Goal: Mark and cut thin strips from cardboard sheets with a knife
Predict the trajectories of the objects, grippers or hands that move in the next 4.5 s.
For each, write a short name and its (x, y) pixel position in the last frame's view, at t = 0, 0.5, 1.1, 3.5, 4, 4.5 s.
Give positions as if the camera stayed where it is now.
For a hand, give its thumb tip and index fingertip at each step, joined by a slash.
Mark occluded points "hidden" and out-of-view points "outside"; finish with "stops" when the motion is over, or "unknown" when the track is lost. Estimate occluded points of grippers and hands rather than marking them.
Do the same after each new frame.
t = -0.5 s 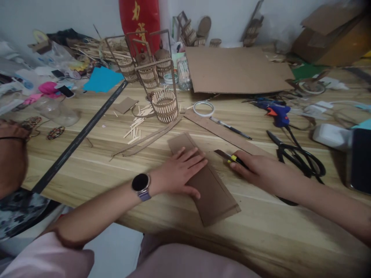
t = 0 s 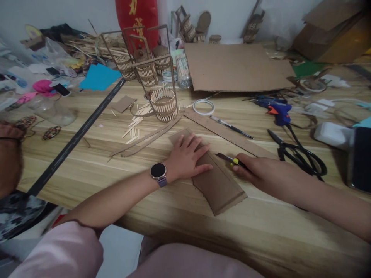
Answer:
small rectangular cardboard piece: (209, 175) (214, 168) (217, 159) (214, 163) stops
yellow and black utility knife: (236, 161) (235, 159) (234, 155) hidden hidden (249, 167)
left hand: (212, 169)/(208, 147) (210, 150)/(207, 138) (211, 138)/(210, 126) (212, 135)/(213, 123) unknown

